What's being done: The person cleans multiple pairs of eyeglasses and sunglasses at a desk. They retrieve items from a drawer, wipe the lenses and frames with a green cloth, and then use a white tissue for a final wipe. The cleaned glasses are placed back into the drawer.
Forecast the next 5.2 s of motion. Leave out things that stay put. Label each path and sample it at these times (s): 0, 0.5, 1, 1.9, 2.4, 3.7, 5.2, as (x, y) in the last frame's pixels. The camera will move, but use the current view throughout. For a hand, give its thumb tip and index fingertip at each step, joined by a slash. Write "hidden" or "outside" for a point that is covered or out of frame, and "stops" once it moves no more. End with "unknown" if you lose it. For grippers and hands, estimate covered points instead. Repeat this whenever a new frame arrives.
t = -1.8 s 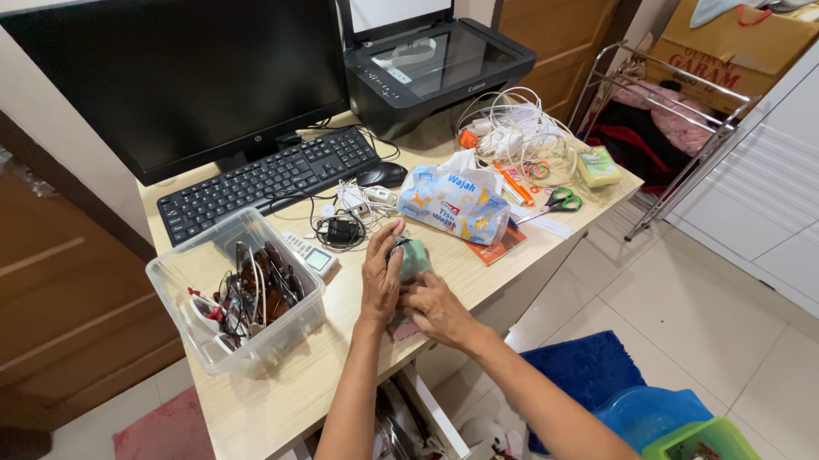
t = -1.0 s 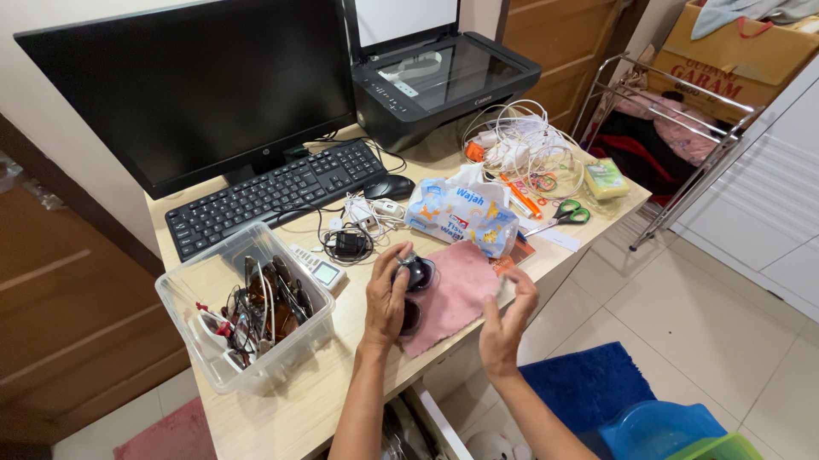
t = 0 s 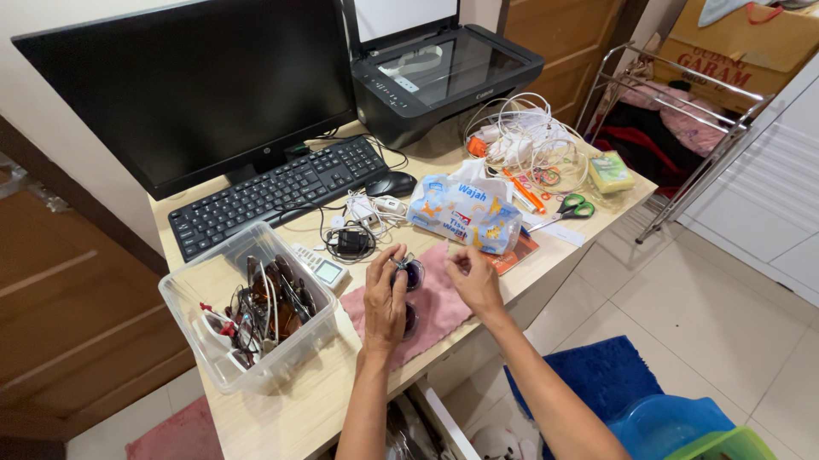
pink and green cleaning cloth: (438, 302) (416, 314) (420, 315) (419, 318) (430, 307) (430, 258) (412, 259)
dark purple-lens sunglasses: (408, 294) (406, 297) (409, 299) (406, 299) (408, 297) (410, 311) (388, 210)
left hand: (401, 274)/(401, 248) (401, 273)/(402, 249) (403, 274)/(406, 251) (400, 276)/(404, 255) (400, 274)/(404, 252) (374, 271)/(384, 251) (347, 245)/(348, 212)
right hand: (446, 263)/(455, 260) (420, 294)/(412, 289) (423, 289)/(408, 278) (427, 294)/(421, 285) (446, 293)/(453, 278) (439, 287)/(426, 272) (411, 320)/(398, 296)

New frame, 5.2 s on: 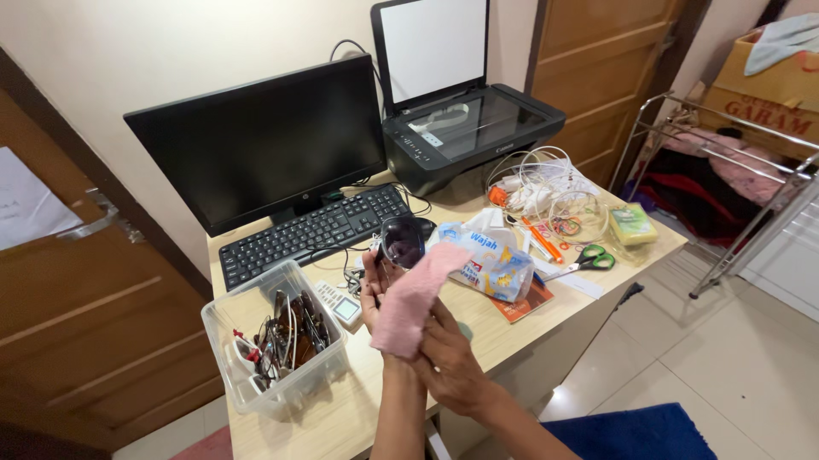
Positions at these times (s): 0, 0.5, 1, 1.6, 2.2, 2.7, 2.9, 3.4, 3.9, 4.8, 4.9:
pink and green cleaning cloth: (412, 298) (412, 295) (426, 329) (428, 342) (450, 295) (436, 309) (438, 298) (438, 311) (431, 318) (418, 325) (405, 299)
dark purple-lens sunglasses: (402, 253) (398, 253) (410, 280) (400, 295) (424, 296) (420, 303) (421, 314) (427, 294) (435, 272) (364, 324) (352, 328)
left hand: (364, 282)/(366, 253) (367, 291)/(369, 264) (378, 295)/(383, 267) (375, 316)/(375, 286) (386, 303)/(391, 276) (392, 309)/(395, 285) (389, 311)/(391, 288) (381, 306)/(387, 279) (371, 299)/(383, 268) (286, 341)/(301, 303) (273, 349)/(289, 309)
right hand: (408, 354)/(397, 331) (427, 326)/(421, 298) (434, 289)/(422, 288) (432, 336)/(420, 307) (479, 255)/(462, 252) (449, 253)/(436, 244) (454, 277)/(433, 250) (450, 269)/(434, 259) (456, 308)/(433, 291) (428, 291)/(400, 283) (435, 280)/(414, 254)

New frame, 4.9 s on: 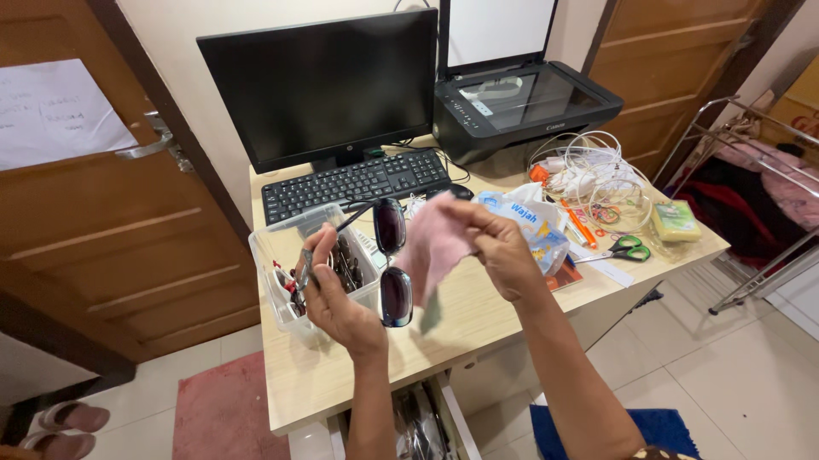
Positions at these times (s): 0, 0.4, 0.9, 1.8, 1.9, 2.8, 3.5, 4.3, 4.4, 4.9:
pink and green cleaning cloth: (433, 253) (462, 286) (443, 272) stops
dark purple-lens sunglasses: (390, 261) (415, 260) (464, 270) (466, 277) (466, 278) (422, 273) (414, 282) (407, 269) (417, 270) (462, 263)
white tissue sheet: (526, 194) (526, 194) (526, 194) (548, 160) (551, 155) (479, 217) (459, 273) (467, 273) (469, 281) (479, 286)
left hand: (316, 266)/(334, 233) (371, 250)/(381, 224) (453, 250)/(456, 234) (457, 258)/(458, 245) (457, 257)/(457, 245) (402, 259)/(407, 236) (392, 264)/(400, 244) (384, 255)/(390, 234) (395, 253)/(403, 234) (447, 243)/(454, 226)
right hand: (468, 235)/(451, 207) (507, 307)/(497, 275) (535, 272)/(531, 260) (573, 116)/(587, 122) (590, 94)/(602, 103) (485, 249)/(453, 214) (499, 276)/(484, 276) (500, 303)/(481, 281) (498, 313)/(481, 290) (494, 318)/(486, 295)

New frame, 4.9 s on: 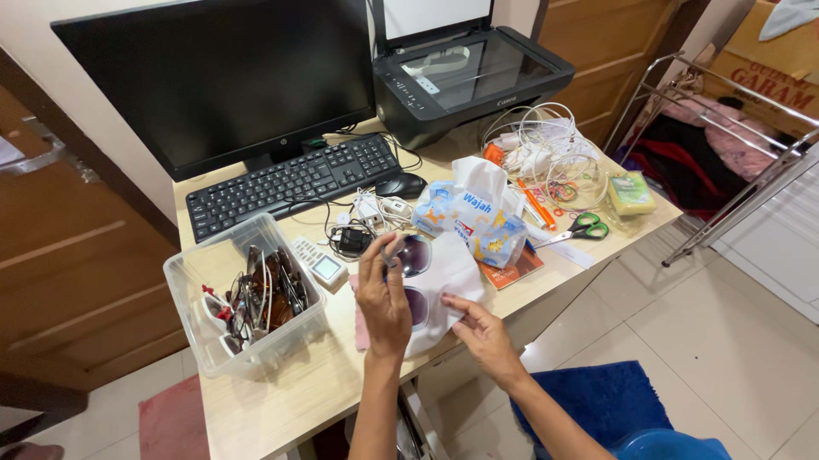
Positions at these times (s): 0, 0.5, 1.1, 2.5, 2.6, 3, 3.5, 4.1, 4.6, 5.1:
dark purple-lens sunglasses: (411, 280) (432, 285) (439, 284) (426, 300) (426, 299) (431, 305) (434, 304) (435, 309) (435, 309) (428, 302)
white tissue sheet: (438, 289) (453, 292) (455, 292) (440, 318) (442, 317) (447, 313) (455, 305) (459, 303) (449, 306) (434, 308)
left hand: (391, 260)/(399, 237) (419, 265)/(423, 248) (434, 266)/(434, 246) (388, 288)/(362, 260) (394, 286)/(370, 258) (422, 283)/(427, 266) (443, 298)/(438, 277) (430, 301)/(421, 247) (433, 302)/(424, 247) (425, 295)/(414, 256)
right hand: (454, 326)/(444, 301) (483, 298)/(492, 275) (481, 288)/(484, 268) (445, 269)/(427, 261) (446, 267)/(431, 261) (446, 267)/(433, 260) (458, 269)/(454, 245) (492, 292)/(501, 277) (461, 283)/(465, 280) (437, 278)/(433, 283)

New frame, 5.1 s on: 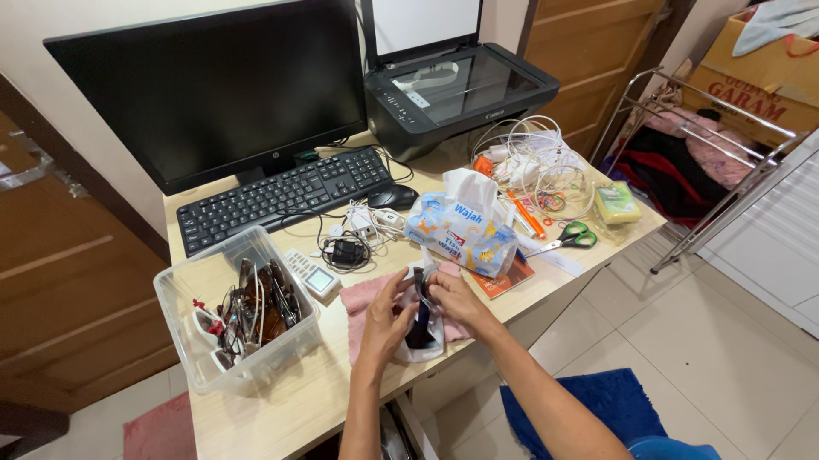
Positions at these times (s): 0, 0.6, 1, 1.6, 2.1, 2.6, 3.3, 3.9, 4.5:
dark purple-lens sunglasses: (420, 313) (420, 313) (419, 313) (418, 313) (415, 310) (416, 300) (374, 394) outside outside
white tissue sheet: (426, 319) (426, 317) (423, 317) (425, 318) (427, 311) (437, 300) (401, 438) outside outside
left hand: (417, 306)/(405, 268) (404, 310)/(398, 276) (398, 310)/(400, 281) (412, 301)/(398, 287) (408, 303)/(387, 280) (416, 302)/(386, 277) (381, 398)/(351, 359) outside outside/(347, 456)
right hand: (429, 289)/(425, 294) (436, 282)/(436, 264) (428, 312)/(420, 289) (433, 297)/(441, 282) (419, 287)/(427, 274) (415, 282)/(421, 254) (374, 349)/(361, 333) (364, 454)/(346, 436) (373, 453)/(363, 439)

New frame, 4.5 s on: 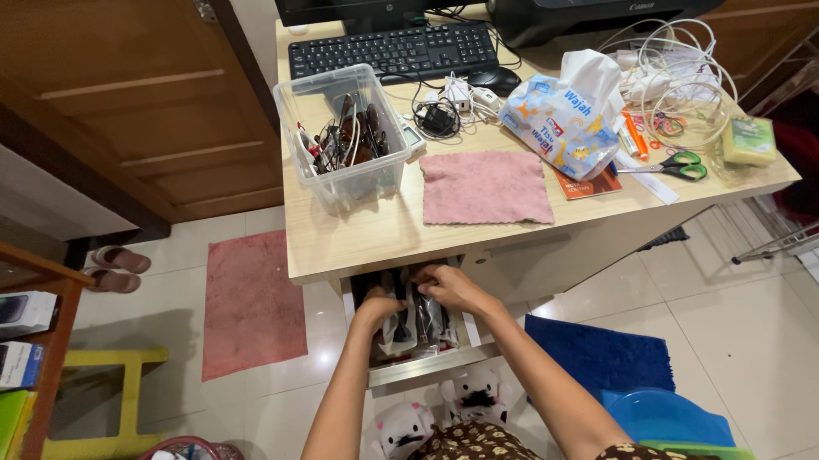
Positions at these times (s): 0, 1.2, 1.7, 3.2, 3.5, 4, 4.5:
white tissue sheet: (401, 326) (397, 321) (398, 300) stops
thin-framed brown-tinted glasses: hidden hidden hidden (355, 67) (388, 63) (468, 122) (493, 152)
left hand: (407, 305)/(391, 298) (396, 313)/(390, 305) (399, 257)/(389, 264) (294, 137)/(298, 115) (325, 115)/(328, 105) (450, 135)/(453, 122) (477, 163)/(474, 156)
right hand: (422, 288)/(415, 277) (418, 287)/(416, 275) (410, 274)/(410, 270) (370, 73)/(360, 55) (415, 68)/(408, 49) (491, 110)/(491, 102) (536, 133)/(523, 121)

